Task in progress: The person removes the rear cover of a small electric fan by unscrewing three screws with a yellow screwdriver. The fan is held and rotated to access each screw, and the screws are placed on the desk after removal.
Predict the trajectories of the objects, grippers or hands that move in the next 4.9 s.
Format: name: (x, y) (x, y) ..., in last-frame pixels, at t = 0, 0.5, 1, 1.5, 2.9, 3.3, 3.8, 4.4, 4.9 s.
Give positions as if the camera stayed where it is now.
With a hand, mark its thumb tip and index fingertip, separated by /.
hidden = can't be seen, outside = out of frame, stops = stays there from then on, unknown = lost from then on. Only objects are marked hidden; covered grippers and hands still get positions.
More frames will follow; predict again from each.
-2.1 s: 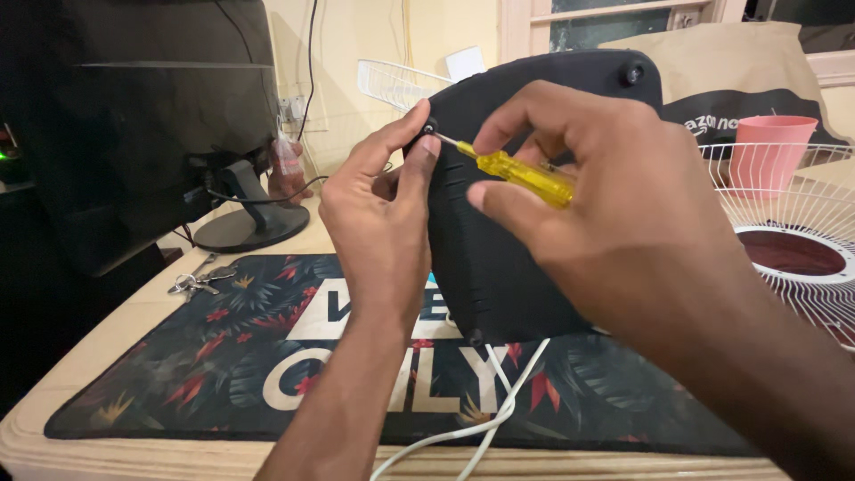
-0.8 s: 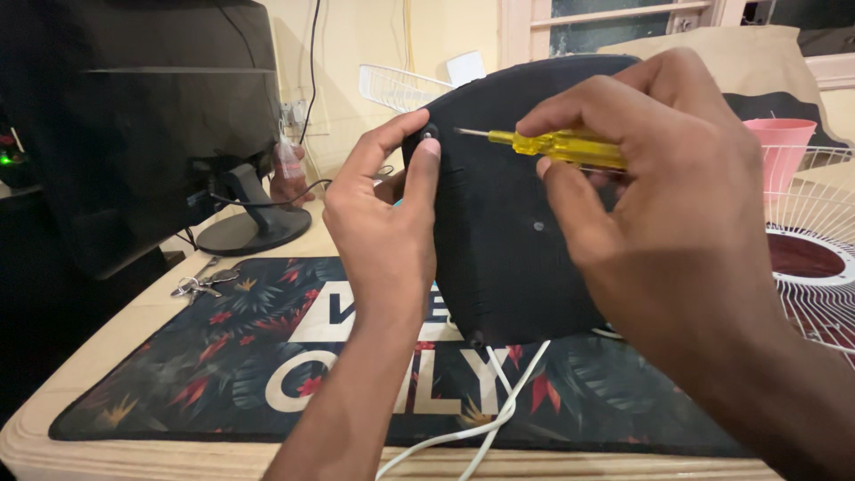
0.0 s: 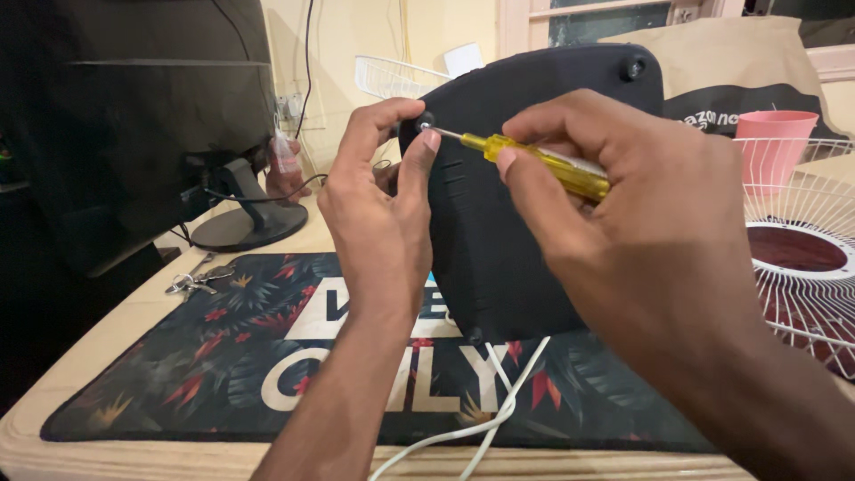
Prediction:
yellow screwdriver: (518, 155) (521, 156) (510, 160) (491, 154) (494, 172) (499, 167) (509, 162) (497, 161) (507, 161)
left hand: (434, 135)/(415, 108) (438, 141)/(427, 110) (428, 139)/(428, 112) (426, 137)/(426, 116) (428, 139)/(420, 129) (431, 138)/(423, 131) (428, 138)/(417, 135) (427, 137)/(422, 117) (429, 138)/(421, 118)
right hand: (513, 157)/(523, 133) (509, 156)/(519, 140) (508, 182)/(500, 144) (502, 157)/(509, 134) (495, 199)/(493, 156) (494, 178)/(501, 147) (521, 186)/(491, 141) (503, 165)/(508, 134) (510, 181)/(495, 140)

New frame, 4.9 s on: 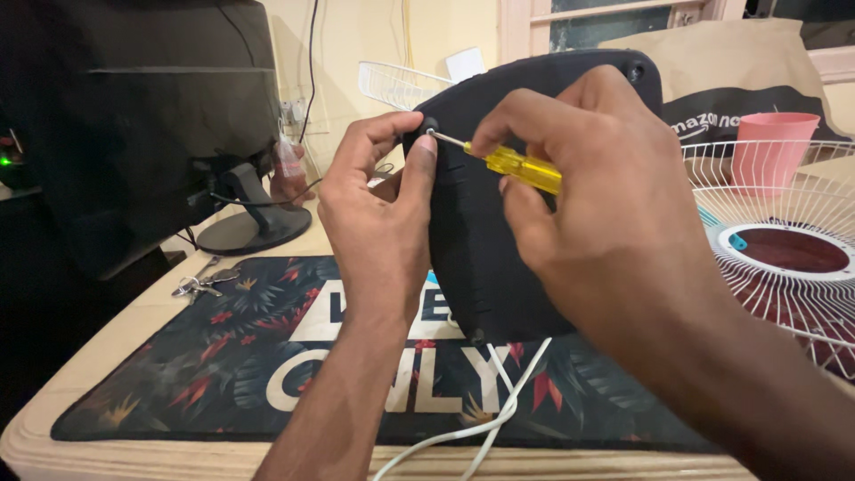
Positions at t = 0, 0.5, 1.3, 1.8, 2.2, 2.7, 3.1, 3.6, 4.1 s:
yellow screwdriver: (505, 162) (506, 161) (504, 166) (503, 162) (505, 167) (509, 166) (534, 170) (518, 168) (558, 155)
black rubber foot: (429, 127) (427, 128) (428, 126) (428, 128) (430, 131) (433, 127) (431, 128) (426, 129) (418, 154)
left hand: (428, 139)/(420, 119) (427, 139)/(418, 117) (431, 144)/(418, 113) (432, 144)/(417, 117) (434, 149)/(422, 123) (438, 137)/(422, 127) (435, 138)/(422, 132) (425, 134)/(419, 136) (420, 172)/(405, 159)
right hand: (508, 181)/(493, 141) (514, 176)/(520, 146) (506, 192)/(508, 147) (510, 168)/(511, 143) (515, 190)/(500, 147) (517, 184)/(495, 147) (534, 190)/(531, 155) (509, 186)/(512, 154) (546, 174)/(546, 139)

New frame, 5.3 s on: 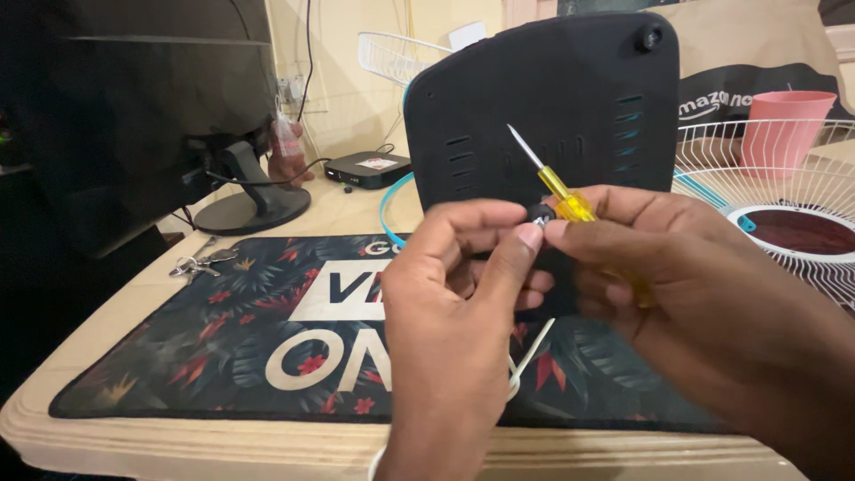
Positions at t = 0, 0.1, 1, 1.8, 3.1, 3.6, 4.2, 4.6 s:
yellow screwdriver: (572, 207) (579, 206) (579, 240) (396, 280) (359, 295) (456, 311) (694, 270) (709, 229)
black rubber foot: (540, 215) (548, 215) hidden hidden (350, 310) (352, 306) hidden hidden
small silver screw: (540, 223) (546, 224) (540, 253) (320, 280) hidden hidden hidden hidden
left hand: (533, 232)/(523, 216) (540, 234)/(537, 214) (539, 258)/(532, 259) (314, 282)/(315, 272) (290, 306)/(297, 291) (338, 300)/(328, 289) (341, 303)/(327, 289) (387, 209)/(362, 190)
right hand: (562, 226)/(542, 240) (567, 222)/(548, 240) (559, 263)/(551, 264) (376, 300)/(382, 300) (359, 310)/(361, 304) (447, 338)/(451, 323) (679, 267)/(699, 256) (705, 213)/(710, 209)

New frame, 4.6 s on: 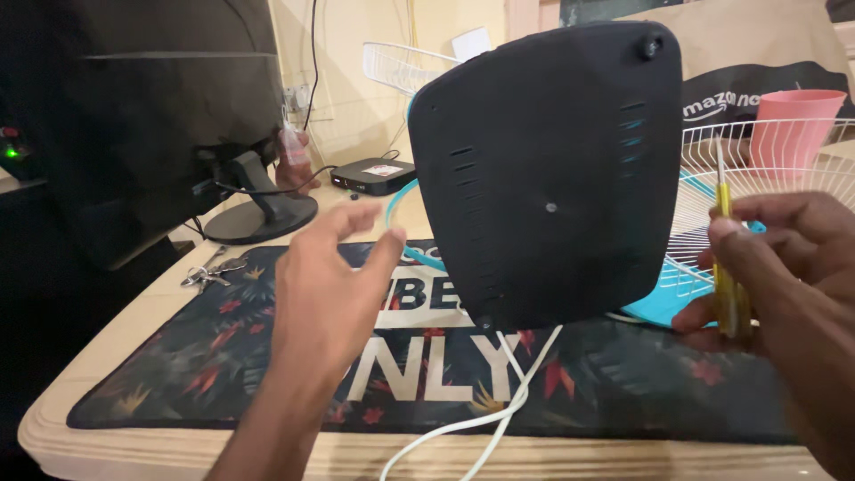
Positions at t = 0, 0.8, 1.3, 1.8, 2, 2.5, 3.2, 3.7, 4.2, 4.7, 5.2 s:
yellow screwdriver: (727, 243) (728, 122) (736, 137) (772, 112) (763, 122) (763, 119) (758, 112) (768, 54) (755, 72) (732, 110) (717, 104)
left hand: (401, 226)/(376, 207) (628, 69)/outside (630, 92)/(608, 22) (611, 109)/(591, 39) (620, 102)/(590, 33) (624, 80)/(587, 41) (626, 77)/(583, 40) (623, 81)/(591, 36) stops
right hand: (722, 227)/(728, 221) (754, 165)/(754, 125) (747, 161)/(751, 140) (797, 132)/(791, 116) (785, 133)/(762, 131) (813, 119)/(768, 125) (799, 106)/(755, 130) (808, 18)/(804, 48) (732, 69)/(739, 83) (730, 133)/(712, 85) (710, 114)/(729, 110)

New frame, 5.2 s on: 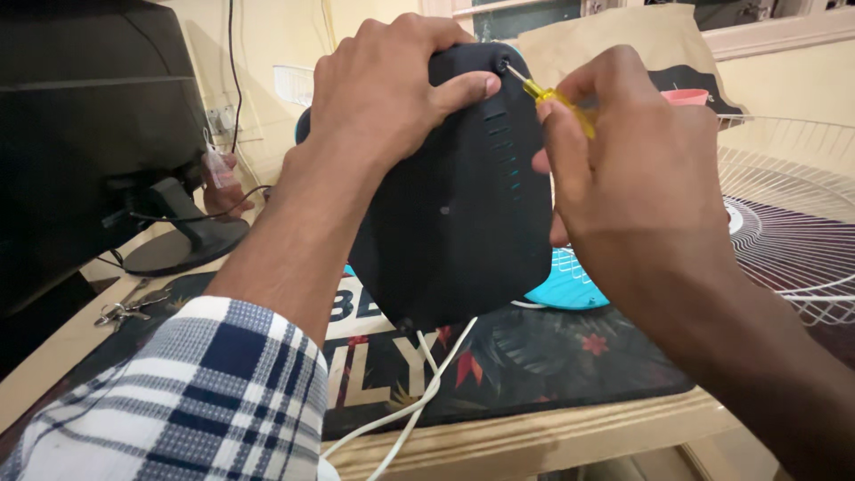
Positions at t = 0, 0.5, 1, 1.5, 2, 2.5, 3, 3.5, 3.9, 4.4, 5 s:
left hand: (493, 88)/(463, 47) (488, 97)/(465, 49) (478, 95)/(453, 51) (479, 76)/(453, 49) stops
right hand: (548, 112)/(567, 108) (546, 104)/(551, 92) (530, 114)/(540, 94) (546, 93)/(566, 93) (553, 126)/(535, 104) (541, 126)/(574, 102) (559, 95)/(566, 94) (544, 130)/(536, 117) (550, 123)/(552, 123) (560, 121)/(572, 90) (568, 132)/(573, 103)

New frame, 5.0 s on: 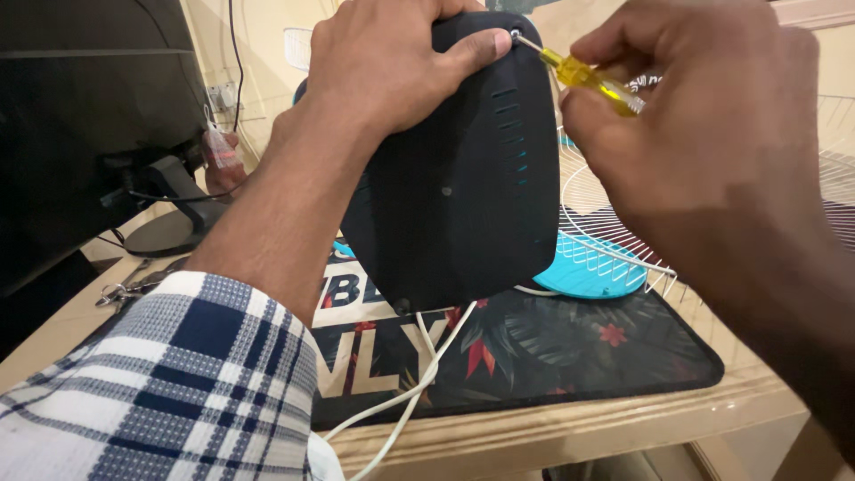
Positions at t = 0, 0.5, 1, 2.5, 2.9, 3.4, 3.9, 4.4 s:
yellow screwdriver: (578, 75) (598, 82) (589, 75) (588, 68) (582, 69) (598, 69) (587, 65) (587, 65)
right hand: (593, 100)/(599, 68) (562, 68)/(580, 54) (588, 89)/(602, 51) (607, 83)/(597, 79) (614, 71)/(609, 56) (580, 83)/(577, 69) (588, 89)/(590, 55) (581, 95)/(585, 34)

